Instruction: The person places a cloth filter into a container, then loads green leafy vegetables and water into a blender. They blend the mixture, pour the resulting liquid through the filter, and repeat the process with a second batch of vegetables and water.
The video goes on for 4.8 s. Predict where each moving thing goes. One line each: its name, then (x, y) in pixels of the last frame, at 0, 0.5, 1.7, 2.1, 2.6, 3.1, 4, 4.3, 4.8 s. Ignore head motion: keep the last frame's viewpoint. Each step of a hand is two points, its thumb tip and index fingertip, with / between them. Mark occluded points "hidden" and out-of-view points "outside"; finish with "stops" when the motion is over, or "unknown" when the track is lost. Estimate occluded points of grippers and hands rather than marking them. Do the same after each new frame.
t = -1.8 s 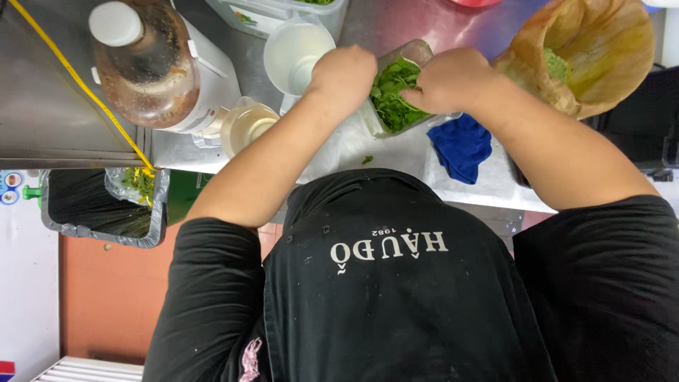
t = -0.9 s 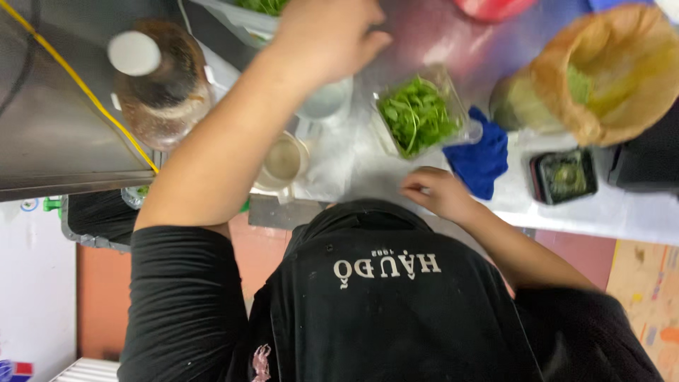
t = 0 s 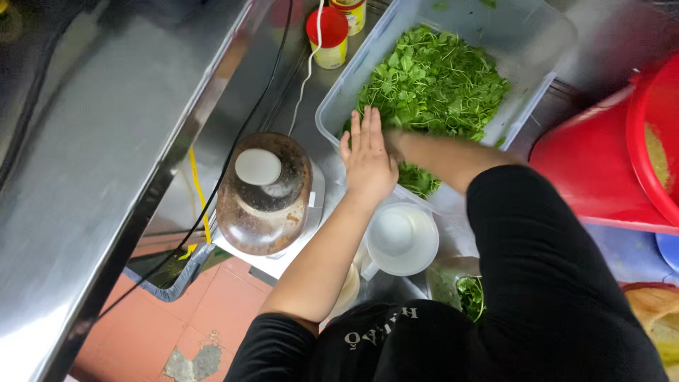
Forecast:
handful of leafy greens: (435, 95) (433, 90) (575, 204) (498, 303) (485, 292) (502, 326) (496, 298) (500, 307) (499, 288)
left hand: (385, 157)/(370, 110) (384, 153)/(375, 105) (373, 129)/(362, 88) (460, 219)/(477, 187) (470, 306)/(492, 281) (471, 279)/(467, 274) (488, 344)/(482, 321) (502, 363)/(501, 336) (337, 300)/(324, 311)
right hand: (369, 161)/(354, 144) (416, 104)/(422, 55) (602, 176)/(607, 154) (502, 307)/(492, 285) (478, 308)/(458, 281) (511, 322)/(477, 298) (520, 301)/(515, 266) (533, 309)/(524, 279) (558, 349)/(568, 324)

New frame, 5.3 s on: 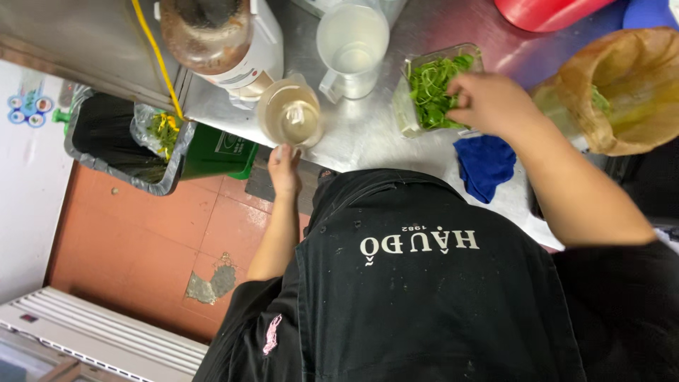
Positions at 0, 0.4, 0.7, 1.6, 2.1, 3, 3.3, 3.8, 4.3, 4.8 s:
beige-tinted plastic measuring jug: (291, 115) (287, 130) (327, 103) (416, 106) (402, 103) (396, 96) (388, 98) (385, 107) (354, 93) (313, 107)
small green leaf scrap: hidden hidden hidden hidden hidden hidden hidden (497, 118) (484, 158) (475, 162)
left hand: (285, 146)/(289, 146) (269, 163)/(274, 159) (289, 137)/(293, 142) (392, 94)/(374, 100) (394, 90)/(371, 95) (399, 90)/(368, 89) (398, 94)/(360, 91) (394, 103)/(358, 96) (324, 121)/(325, 122) (287, 130)/(295, 130)
right hand: (454, 117)/(456, 95) (426, 90)/(426, 88) (446, 75)/(437, 71) (461, 78)/(459, 53) (451, 65)/(436, 54) (465, 51)/(467, 50) (478, 78)/(475, 58) (501, 112)/(503, 96) (487, 159)/(500, 142) (476, 159)/(483, 154)

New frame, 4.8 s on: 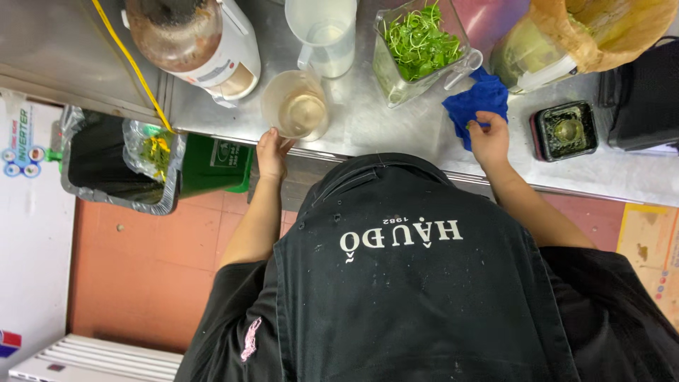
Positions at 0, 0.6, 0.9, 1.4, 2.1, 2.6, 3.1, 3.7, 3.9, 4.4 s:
clear blender jar: (418, 51) (418, 51) (428, 62) (432, 75) (448, 79) (438, 58) stops
beige-tinted plastic measuring jug: (296, 105) (317, 114) stops
black square blender lid: (563, 131) (563, 131) (563, 131) (583, 137) (620, 128) (507, 30) (448, 39) (440, 46) (447, 48) (448, 58)
small green leaf scrap: (470, 125) (590, 186) (592, 176) (595, 159) (652, 150) outside hidden hidden hidden hidden
left hand: (275, 131)/(283, 131) (379, 136)/(368, 113) (468, 99)/(461, 45) (463, 124)/(455, 110) (507, 91)/(476, 67) (472, 75)/(460, 69) (383, 64)/(378, 65) (394, 67)/(388, 63) (409, 65)/(398, 57) (416, 62)/(410, 52)
right hand: (471, 122)/(477, 115) (593, 180)/(602, 178) (606, 148)/(604, 143) (597, 157)/(588, 158) (647, 148)/(645, 146) outside outside (402, 11)/outside (411, 0)/outside (418, 2)/outside

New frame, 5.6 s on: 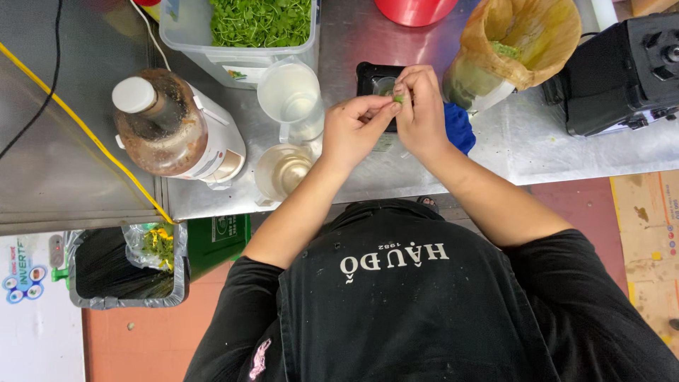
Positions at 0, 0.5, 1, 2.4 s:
left hand: (397, 109)/(393, 99) (277, 42)/(269, 13) (385, 173)/(384, 177) (372, 245)/(380, 227)
right hand: (400, 87)/(405, 88) (469, 140)/(479, 128) (471, 174)/(475, 175) (481, 199)/(459, 181)

